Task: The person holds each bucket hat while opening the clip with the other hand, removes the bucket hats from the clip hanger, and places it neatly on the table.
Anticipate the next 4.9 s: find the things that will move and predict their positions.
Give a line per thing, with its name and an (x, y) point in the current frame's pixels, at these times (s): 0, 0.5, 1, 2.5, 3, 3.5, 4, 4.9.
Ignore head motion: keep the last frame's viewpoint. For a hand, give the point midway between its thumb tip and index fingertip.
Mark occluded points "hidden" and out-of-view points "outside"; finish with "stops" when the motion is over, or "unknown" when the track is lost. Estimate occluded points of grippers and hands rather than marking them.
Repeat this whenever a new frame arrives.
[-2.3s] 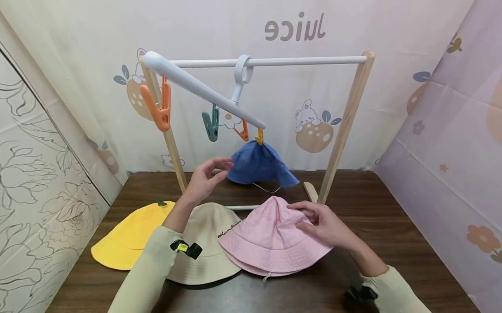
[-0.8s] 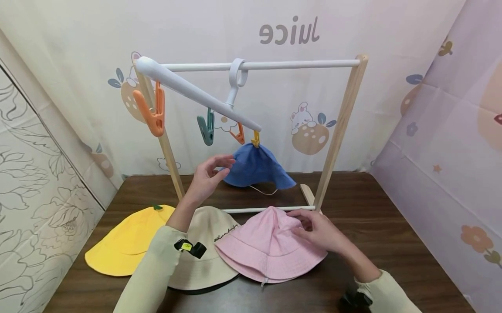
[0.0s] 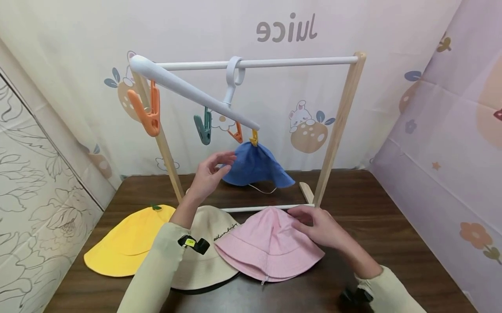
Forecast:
left hand: (239, 160) (241, 156) (243, 153) (247, 148) (249, 149) (251, 149) (252, 146) (257, 142)
right hand: (298, 220) (295, 212) (296, 198) (289, 172) (285, 168) (282, 165) (279, 164) (278, 163)

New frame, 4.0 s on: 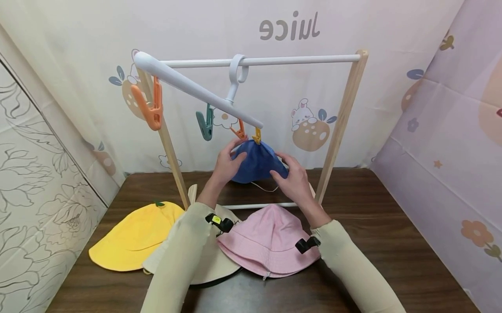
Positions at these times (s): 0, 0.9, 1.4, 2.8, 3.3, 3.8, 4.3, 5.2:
blue bucket hat: (258, 163) (259, 163) (259, 165) (258, 171) (256, 173) (256, 175) stops
left hand: (254, 144) (259, 140) (261, 140) (265, 138) (265, 139) (266, 140) stops

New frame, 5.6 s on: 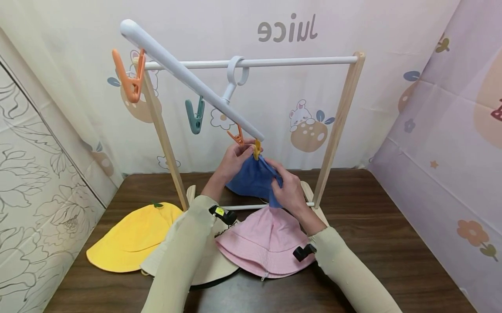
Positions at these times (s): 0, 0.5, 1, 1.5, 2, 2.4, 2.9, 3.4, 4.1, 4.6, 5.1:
right hand: (277, 168) (276, 169) (276, 169) (276, 170) (276, 172) (275, 173) (275, 175) stops

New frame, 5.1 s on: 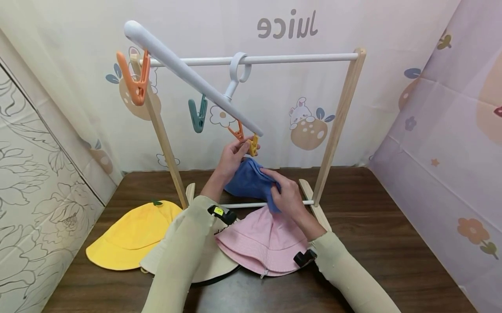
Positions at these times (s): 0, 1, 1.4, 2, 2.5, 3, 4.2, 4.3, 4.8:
white clip hanger with coloured clips: (214, 96) (218, 103) (216, 103) (217, 104) (216, 104) (217, 104) (238, 107) stops
left hand: (259, 139) (266, 137) (266, 137) (267, 137) (266, 138) (267, 139) (263, 147) (262, 148) (259, 151)

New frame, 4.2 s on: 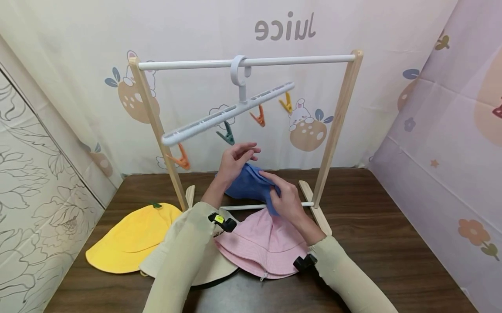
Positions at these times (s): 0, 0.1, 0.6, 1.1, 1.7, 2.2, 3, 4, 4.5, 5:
blue bucket hat: (253, 185) (252, 185) (253, 186) (252, 188) (252, 192) (252, 192) (256, 190) (262, 192) (268, 195) (274, 196)
left hand: (262, 148) (261, 149) (258, 152) (255, 156) (256, 158) (251, 158) (242, 161) (234, 163) (230, 167) (229, 169)
right hand: (274, 179) (273, 179) (275, 180) (275, 180) (270, 185) (272, 183) (280, 182) (293, 183) (301, 187) (307, 187)

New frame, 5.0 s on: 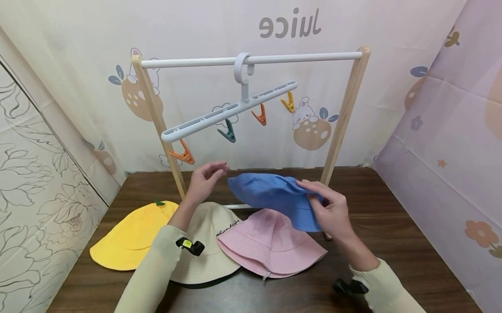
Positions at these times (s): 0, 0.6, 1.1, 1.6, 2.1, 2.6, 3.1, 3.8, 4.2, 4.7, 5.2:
blue bucket hat: (278, 196) (285, 197) (291, 199) (300, 202) (308, 206) (315, 215) (323, 224) (326, 233) stops
left hand: (232, 168) (229, 171) (230, 177) (224, 182) (219, 186) (213, 192) (205, 200) (198, 204) (193, 205) (188, 203) (186, 202)
right hand: (312, 187) (323, 186) (331, 187) (339, 189) (345, 189) (353, 197) (360, 204) (357, 211) (355, 210) (353, 209) (351, 211)

